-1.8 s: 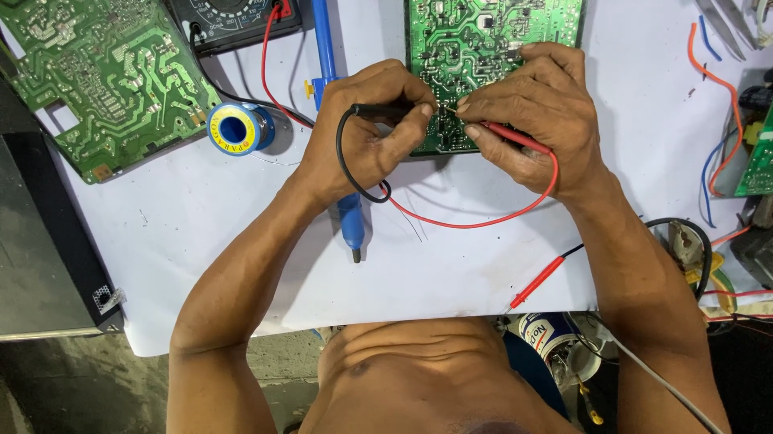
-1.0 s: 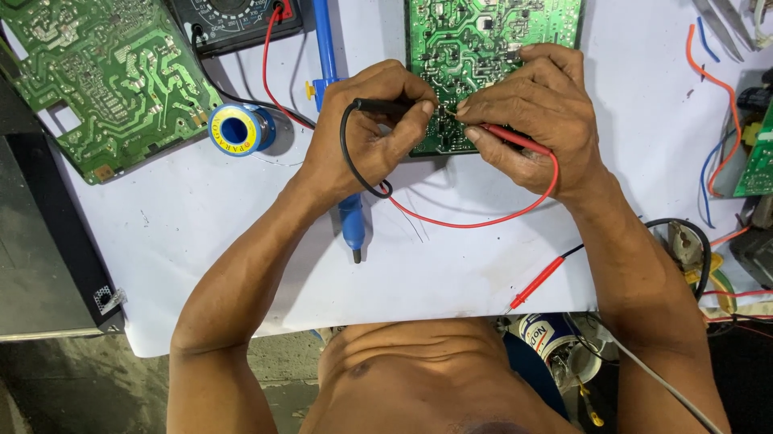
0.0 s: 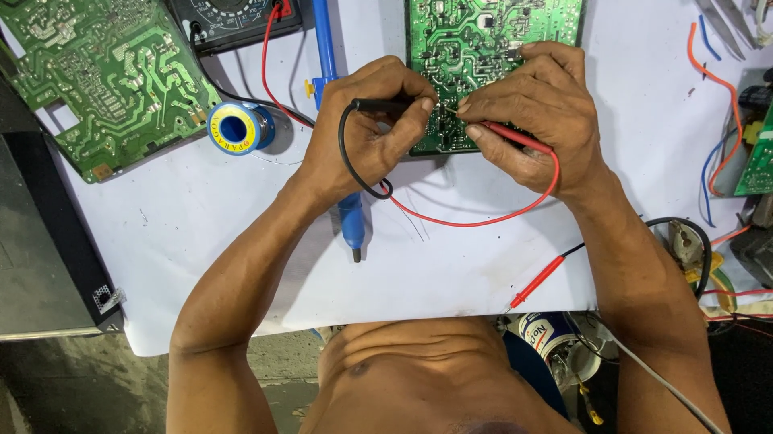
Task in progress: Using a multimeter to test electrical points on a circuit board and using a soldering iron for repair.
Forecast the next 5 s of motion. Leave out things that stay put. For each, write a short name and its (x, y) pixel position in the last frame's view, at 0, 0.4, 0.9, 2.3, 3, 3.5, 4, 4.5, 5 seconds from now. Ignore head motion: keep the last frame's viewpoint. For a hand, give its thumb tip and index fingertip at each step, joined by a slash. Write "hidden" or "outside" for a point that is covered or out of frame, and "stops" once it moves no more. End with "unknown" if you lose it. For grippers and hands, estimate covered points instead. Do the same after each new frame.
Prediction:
black multimeter probe: (388, 106) (388, 104) (387, 106) (407, 119) (404, 114) (407, 121) stops
red multimeter probe: (508, 133) (509, 138) (521, 136) (531, 129) (532, 132) (530, 136) (530, 136) (531, 137) (528, 142)
left hand: (428, 101)/(431, 112) (430, 98)/(432, 110) (429, 100)/(432, 112) (450, 116)/(457, 114) (447, 109)/(453, 114) (448, 122)/(454, 123) (451, 120)/(458, 119) (453, 122)/(459, 120) (448, 126)/(455, 127)
right hand: (462, 118)/(467, 114) (466, 126)/(466, 118) (478, 115)/(484, 118) (487, 111)/(493, 113) (486, 115)/(490, 118) (483, 118)/(485, 122) (484, 120)/(487, 121) (485, 121)/(487, 126) (480, 130)/(482, 133)

